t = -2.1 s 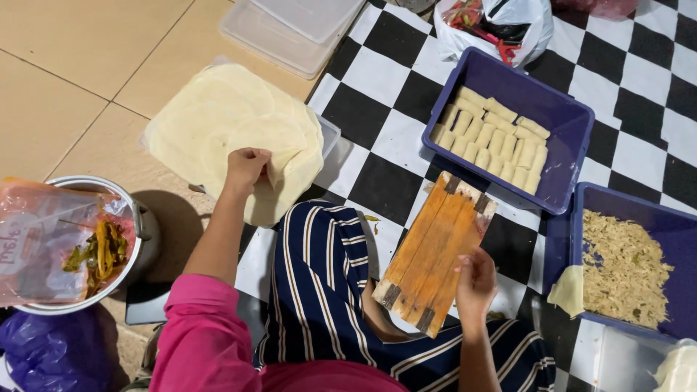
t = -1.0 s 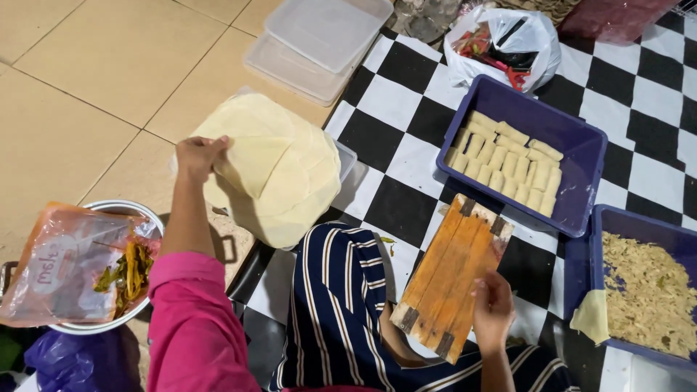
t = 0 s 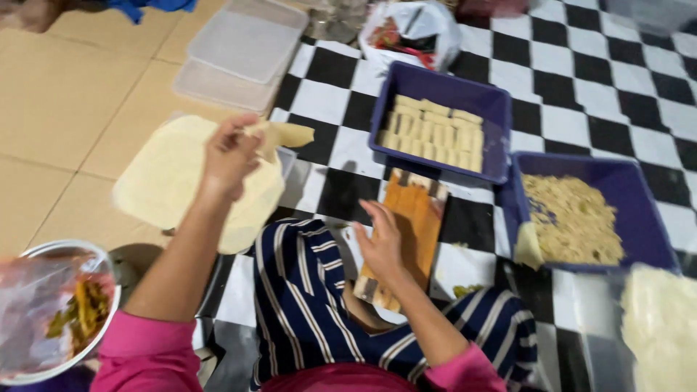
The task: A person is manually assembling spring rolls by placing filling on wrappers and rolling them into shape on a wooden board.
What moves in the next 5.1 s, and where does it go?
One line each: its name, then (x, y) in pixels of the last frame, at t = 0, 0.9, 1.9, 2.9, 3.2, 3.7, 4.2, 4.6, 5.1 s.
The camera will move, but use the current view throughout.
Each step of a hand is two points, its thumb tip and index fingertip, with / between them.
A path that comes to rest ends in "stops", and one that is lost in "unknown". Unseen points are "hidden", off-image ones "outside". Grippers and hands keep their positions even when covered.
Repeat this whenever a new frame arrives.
thin pale spring roll wrapper: (277, 135) (410, 249) (407, 244) (423, 198) (407, 205) (402, 217) stops
left hand: (258, 133)/(252, 119) (386, 235)/(383, 226) (412, 239)/(409, 236) (386, 194)/(404, 185) (376, 218)/(391, 211) (378, 244)/(381, 222) (379, 242)/(378, 216) (351, 225)/(352, 223) (346, 225)/(350, 228)
right hand: (355, 225)/(362, 202) (423, 226)/(423, 229) (413, 273)/(419, 258) (447, 208)/(447, 199) (431, 232)/(424, 222) (425, 247)/(421, 233) (437, 262)/(427, 239) (531, 225)/(531, 204) (540, 167)/(535, 171)

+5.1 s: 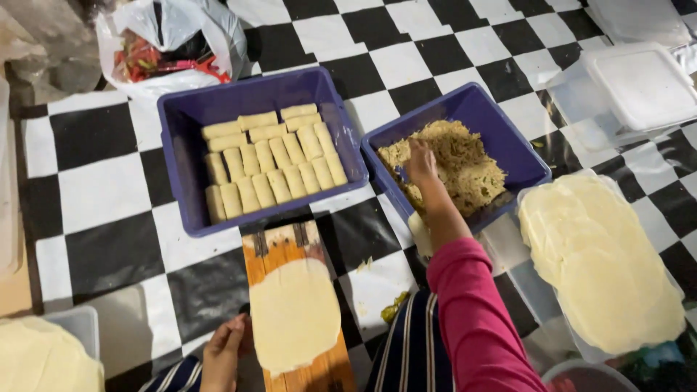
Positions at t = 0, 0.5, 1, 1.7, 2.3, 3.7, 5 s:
pinch of shredded filling: hidden hidden (431, 148) (311, 295) (298, 323) (292, 336) (297, 336)
left hand: (238, 324)/(247, 319) (238, 325)/(246, 320) (237, 325)/(245, 318) (246, 313)/(246, 305) (296, 336)/(291, 328) (276, 344)/(284, 329) (296, 339)/(293, 331)
right hand: (413, 140)/(411, 141) (402, 164)/(405, 154) (427, 154)/(432, 158) (320, 301)/(318, 287) (310, 322)/(309, 319) (294, 345)/(288, 328) (312, 331)/(306, 331)

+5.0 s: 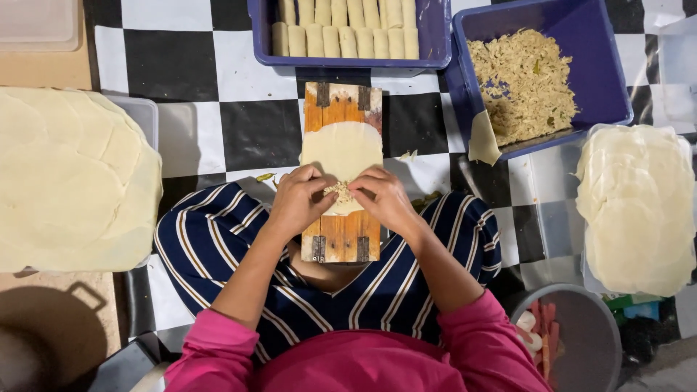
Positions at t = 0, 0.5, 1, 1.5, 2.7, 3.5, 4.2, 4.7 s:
left hand: (335, 196)/(333, 189) (345, 198)/(344, 189) (336, 204)/(340, 187) (332, 211)/(326, 213) (331, 216)/(330, 217) (337, 218)/(331, 213) (333, 189)/(331, 187) (330, 179)/(332, 170)
right hand: (353, 192)/(349, 190) (365, 198)/(361, 194) (351, 202)/(348, 190) (349, 198)/(346, 187) (349, 222)/(356, 218) (352, 212)/(356, 210) (360, 189)/(356, 186) (353, 184)/(356, 166)

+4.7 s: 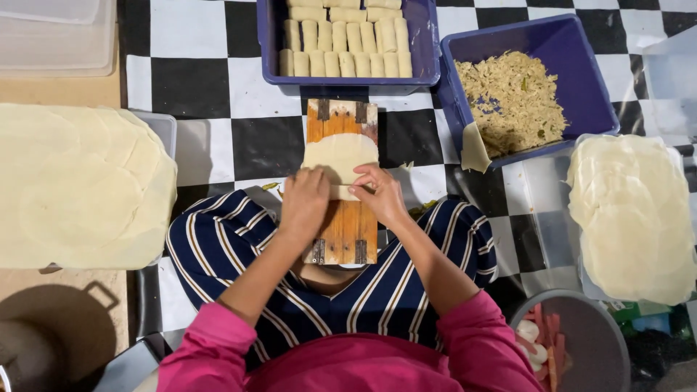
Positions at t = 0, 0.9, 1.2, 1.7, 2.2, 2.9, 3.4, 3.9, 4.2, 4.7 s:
left hand: (327, 185)/(329, 177) (357, 209)/(359, 190) (352, 205)/(358, 186) (339, 204)/(346, 180) (347, 207)/(335, 179) (304, 188)/(298, 190) (343, 194)/(338, 187) (343, 196)/(337, 185) (350, 198)/(339, 181) (350, 200)/(338, 187)
right hand: (350, 190)/(353, 173) (372, 208)/(374, 199) (361, 234)/(375, 208) (346, 240)/(360, 209) (374, 215)/(385, 193) (318, 194)/(323, 199) (327, 167)/(337, 143) (336, 163)/(341, 147) (336, 162)/(338, 162) (342, 145)/(345, 142)

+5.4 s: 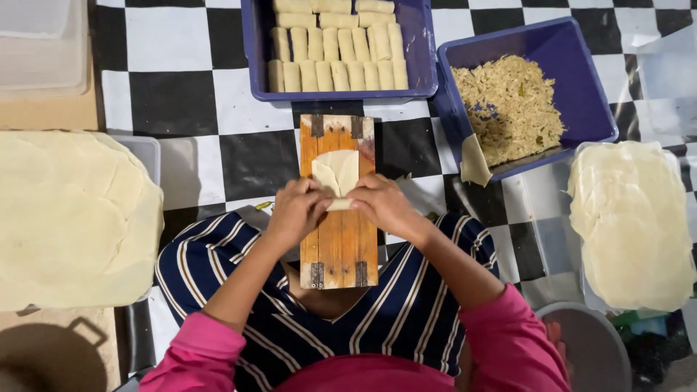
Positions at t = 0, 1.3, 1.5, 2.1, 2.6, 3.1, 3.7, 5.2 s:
thin pale spring roll wrapper: (337, 183) (343, 153) (340, 148) (339, 169) (338, 174) (345, 160) (335, 23) hidden
left hand: (330, 203)/(327, 201) (332, 146)/(326, 142) (338, 159)/(333, 136) (328, 158)/(333, 151) (326, 181)/(330, 141) (351, 162)/(341, 155) (354, 32)/(339, 40) (32, 213)/outside
right hand: (353, 203)/(351, 200) (351, 147)/(354, 144) (349, 136)/(347, 139) (347, 166)/(355, 158) (333, 194)/(335, 162) (345, 173)/(346, 159) (395, 146)/(401, 130) (360, 194)/(362, 178)

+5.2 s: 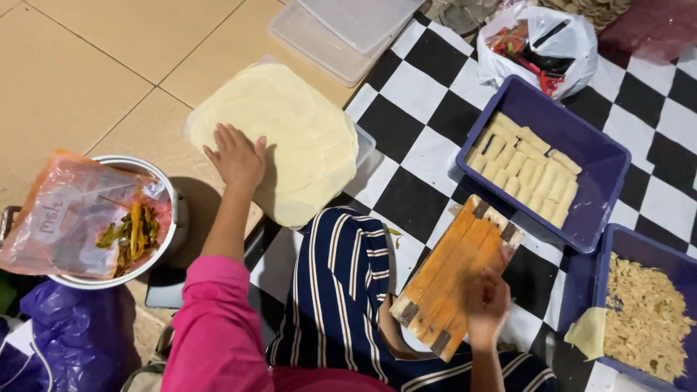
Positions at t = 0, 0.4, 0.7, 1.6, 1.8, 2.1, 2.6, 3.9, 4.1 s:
thin pale spring roll wrapper: hidden hidden hidden (291, 164) (295, 165) (306, 166) (327, 170) (467, 330) (472, 328)
left hand: (261, 138)/(227, 127) (260, 141)/(239, 124) (280, 142)/(250, 135) (275, 162)/(263, 161) (276, 158)/(273, 158) (288, 157)/(285, 153) (348, 191)/(349, 192) (470, 297)/(462, 302) (467, 313)/(467, 307)
right hand: (478, 283)/(486, 272) (471, 284)/(478, 273) (469, 283)/(475, 271) (261, 138)/(276, 140) (254, 149)/(278, 141) (293, 146)/(299, 138) (357, 168)/(371, 153) (487, 321)/(485, 324) (497, 319)/(490, 319)

